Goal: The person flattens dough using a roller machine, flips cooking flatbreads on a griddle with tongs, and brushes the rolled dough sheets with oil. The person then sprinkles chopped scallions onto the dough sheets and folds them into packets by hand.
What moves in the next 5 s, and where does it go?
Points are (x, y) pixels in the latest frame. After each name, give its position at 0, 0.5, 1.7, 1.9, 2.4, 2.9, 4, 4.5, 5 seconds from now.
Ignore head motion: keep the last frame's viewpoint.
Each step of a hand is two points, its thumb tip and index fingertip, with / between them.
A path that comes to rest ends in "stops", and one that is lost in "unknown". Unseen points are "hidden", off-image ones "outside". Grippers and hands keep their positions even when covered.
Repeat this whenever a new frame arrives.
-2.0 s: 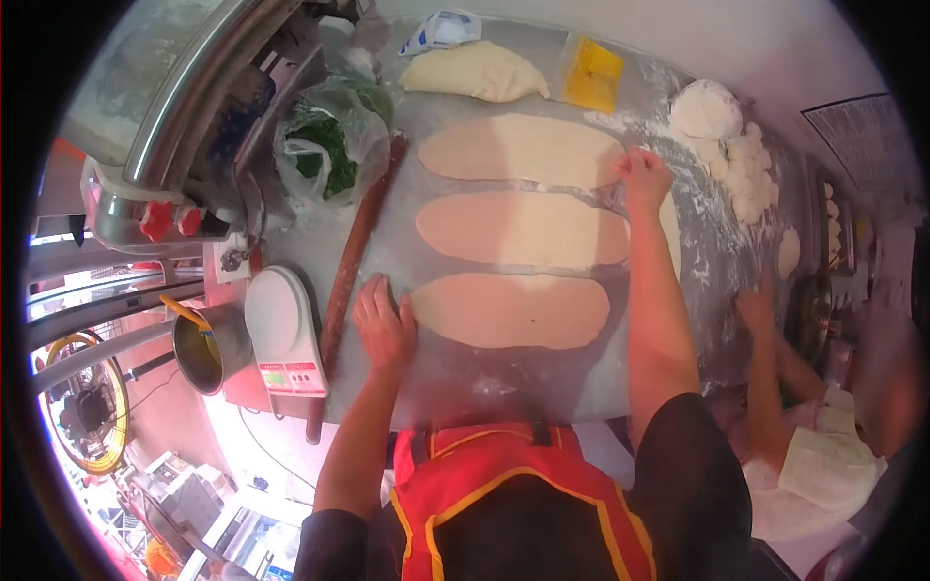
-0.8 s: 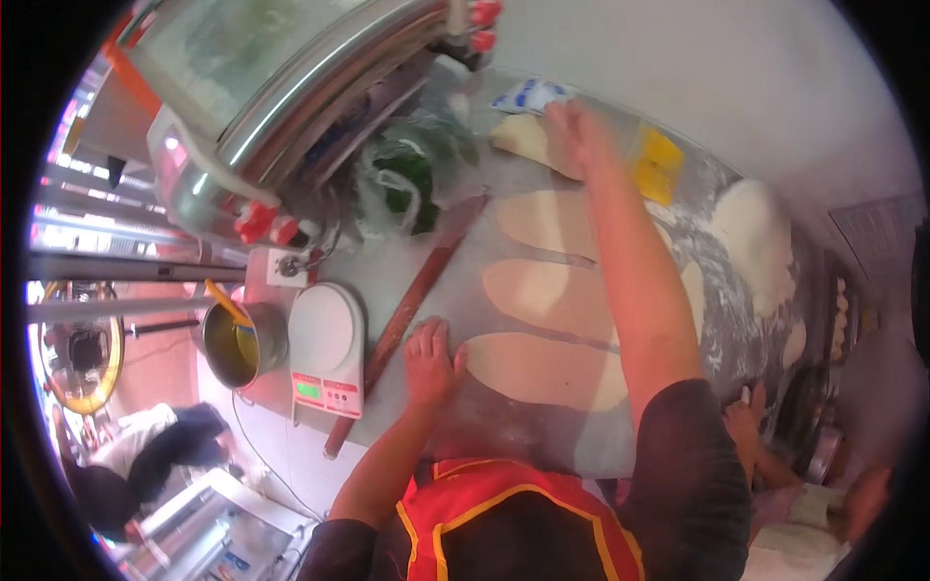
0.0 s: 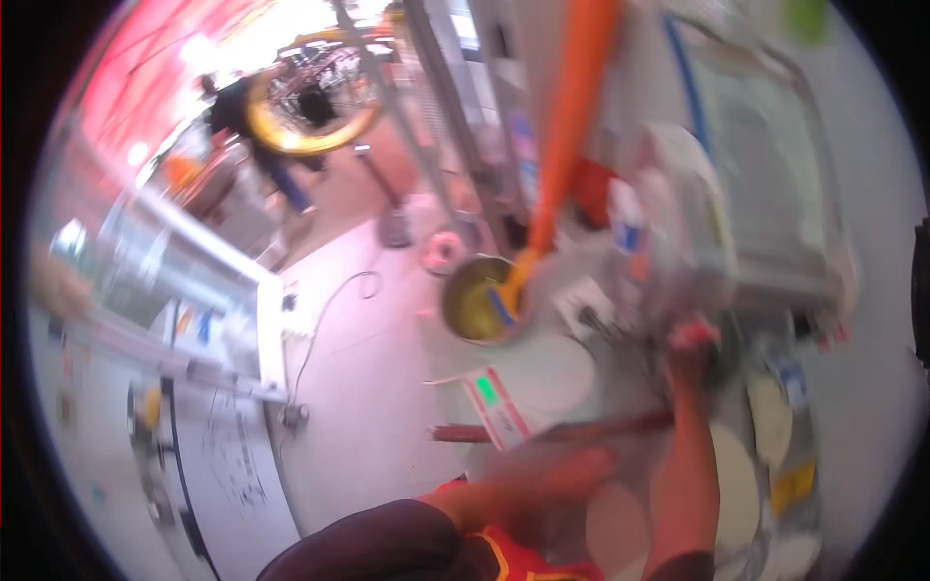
handful of chopped scallions: hidden hidden (697, 507) (692, 517) (632, 544) outside hidden hidden hidden
pinch of chopped scallions: hidden hidden hidden hidden hidden hidden (689, 359) (726, 504) outside
left hand: (603, 486)/(613, 464) (609, 488)/(614, 462) (610, 488)/(624, 464) (610, 485)/(624, 463) (611, 486)/(623, 465) (612, 486)/(625, 467) (608, 487)/(620, 460) (608, 484)/(622, 464) (617, 500)/(630, 479)
right hand: (669, 342)/(667, 332) (690, 350)/(694, 335) (691, 508)/(697, 501) (692, 522)/(700, 515) (632, 550)/(644, 539) outside (685, 377)/(685, 371) (727, 509)/(730, 500) outside

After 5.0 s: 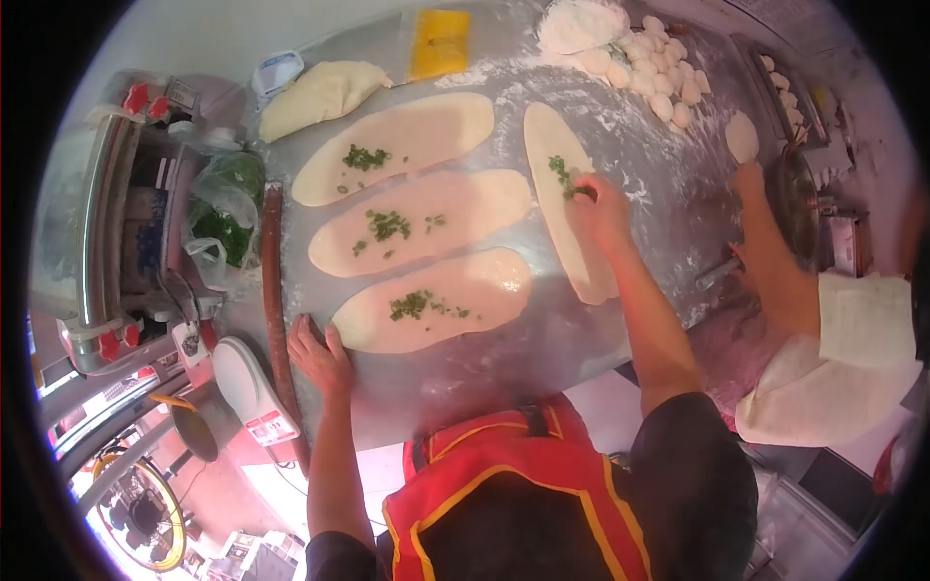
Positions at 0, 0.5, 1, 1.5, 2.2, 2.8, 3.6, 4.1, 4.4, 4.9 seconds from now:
right hand: (579, 198)/(579, 182) (590, 205)/(597, 181) (288, 210)/(287, 194) (311, 216)/(311, 175) (355, 180)/(364, 141) (397, 182)/(404, 146) (398, 237)/(392, 200) (373, 279)/(362, 241) (427, 260)/(430, 219) (436, 310)/(436, 269)

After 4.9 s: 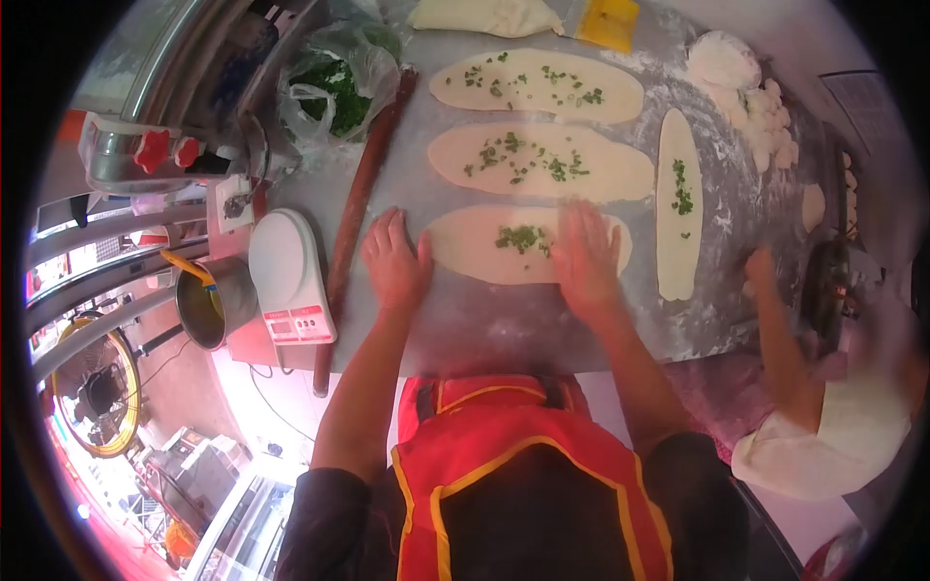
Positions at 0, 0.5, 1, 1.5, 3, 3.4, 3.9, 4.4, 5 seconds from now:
oval dough sheet: (520, 244) (520, 244) (520, 244) (520, 244) (527, 240) (552, 239) (552, 241) (540, 239) (564, 242)
left hand: (424, 237)/(400, 213) (425, 236)/(399, 213) (427, 236)/(406, 213) (427, 230)/(408, 210) (442, 244)/(426, 234) (535, 258)/(520, 246) (501, 262)/(514, 230) (485, 248)/(474, 234) (554, 247)/(551, 233)
right hand: (553, 251)/(570, 212) (495, 292)/(503, 250) (646, 229)/(677, 209) (663, 162)/(684, 147) (583, 298)/(600, 261) (568, 301)/(587, 265) (518, 291)/(528, 250) (540, 253)/(536, 234) (579, 250)/(576, 241)

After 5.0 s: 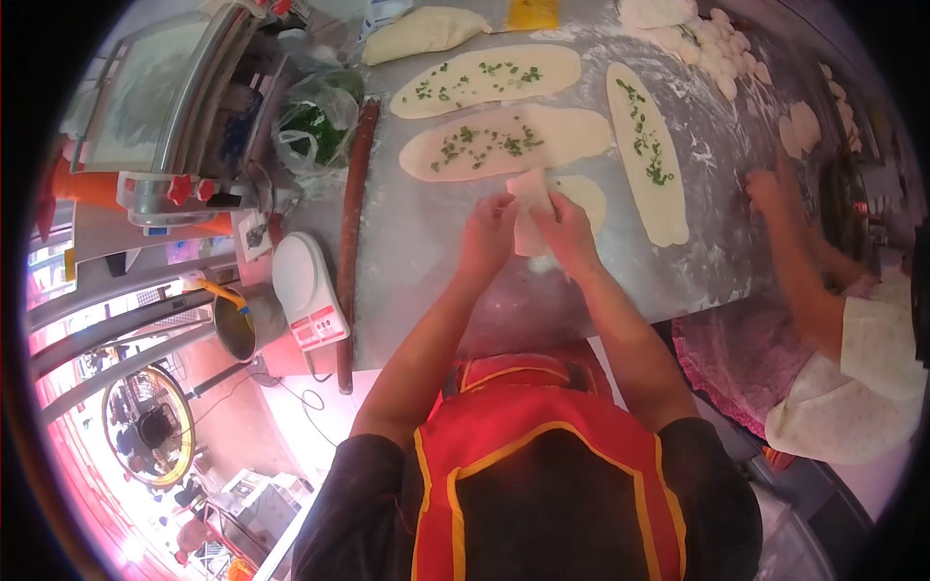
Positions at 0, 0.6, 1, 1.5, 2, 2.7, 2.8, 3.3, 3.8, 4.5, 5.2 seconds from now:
oval dough sheet: (541, 212) (556, 210) (532, 208) (545, 210) (539, 221) (551, 261) (549, 254) (552, 268) (470, 236) (457, 258) (461, 255)
left hand: (514, 210)/(511, 200) (532, 212)/(519, 191) (517, 211)/(508, 204) (539, 200)/(526, 191) (542, 240)/(553, 225) (555, 273)/(551, 236) (554, 266)/(544, 230) (532, 267)/(532, 244) (429, 239)/(436, 226) (425, 263)/(417, 245) (436, 243)/(429, 235)
right hand: (537, 207)/(538, 203) (599, 205)/(609, 198) (542, 202)/(544, 194) (552, 205)/(562, 191) (568, 239)/(552, 210) (544, 283)/(557, 236) (544, 270)/(562, 226) (577, 271)/(579, 246) (487, 273)/(483, 261) (444, 248)/(432, 224) (492, 271)/(496, 257)

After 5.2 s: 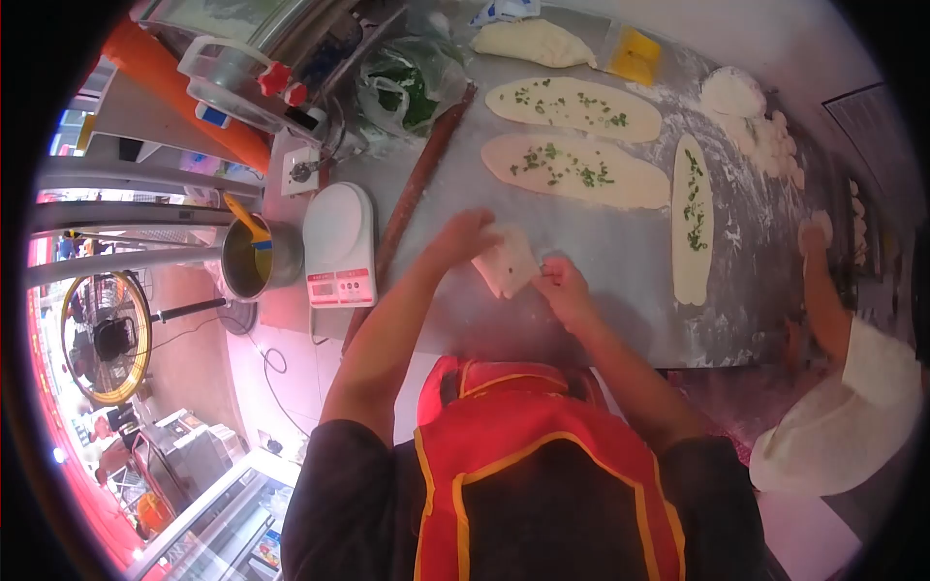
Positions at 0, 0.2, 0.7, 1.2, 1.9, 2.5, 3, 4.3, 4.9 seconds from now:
oval dough sheet: (506, 260) (485, 256) (460, 246) (454, 252) (458, 254) (451, 228) (468, 218) stops
oval dough sheet: (575, 170) (575, 170) (575, 170) (575, 170) (575, 170) (575, 170) (577, 172) (609, 173) (608, 170)
left hand: (497, 241)/(489, 231) (471, 251)/(460, 244) (430, 219)/(427, 222) (456, 280)/(453, 253) (443, 246)/(432, 231) (441, 237)/(429, 219) (492, 159)/(480, 157) (575, 159)/(569, 157) (594, 166)/(594, 149)
right hand: (538, 283)/(543, 272) (515, 253)/(512, 233) (474, 213)/(474, 197) (471, 279)/(464, 250) (481, 230)/(473, 199) (472, 232)/(475, 198) (611, 222)/(616, 202) (579, 158)/(577, 150) (616, 167)/(623, 146)

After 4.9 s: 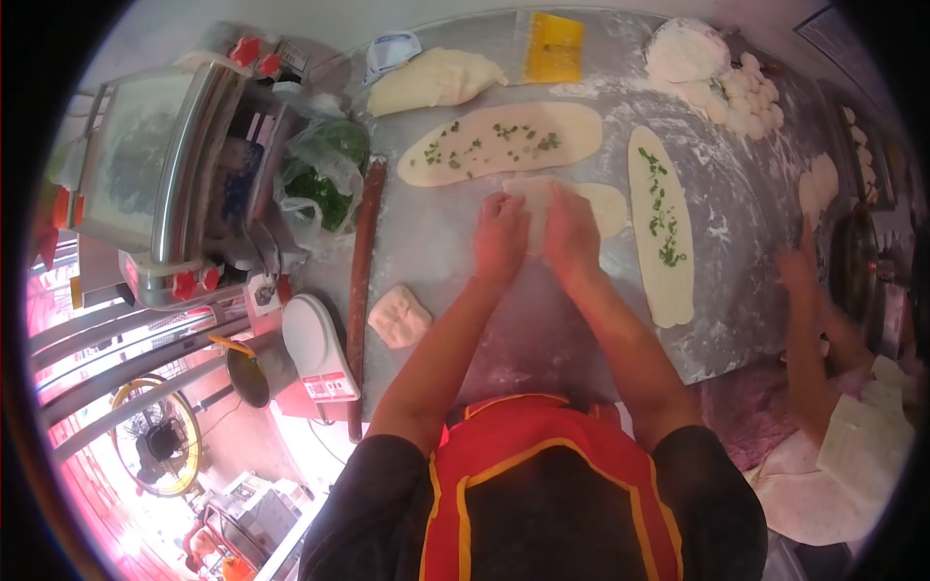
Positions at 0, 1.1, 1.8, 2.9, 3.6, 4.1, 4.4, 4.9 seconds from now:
oval dough sheet: (543, 212) (586, 208) (497, 288) stops
oval dough sheet: (500, 142) (500, 142) (500, 142) (519, 139) (522, 136) (537, 134) (535, 137) (546, 136)
left hand: (524, 217)/(518, 198) (572, 208)/(561, 204) (434, 222)/(425, 221) (460, 154)/(440, 156) (488, 134)/(482, 117) (514, 139)/(511, 120) (509, 137)/(511, 120) (507, 130)/(502, 140)
right hand: (547, 214)/(550, 185) (606, 203)/(623, 184) (517, 252)/(526, 237) (472, 179)/(466, 147) (515, 129)/(512, 120) (535, 127)/(539, 98) (529, 144)/(528, 111) (582, 128)/(589, 107)

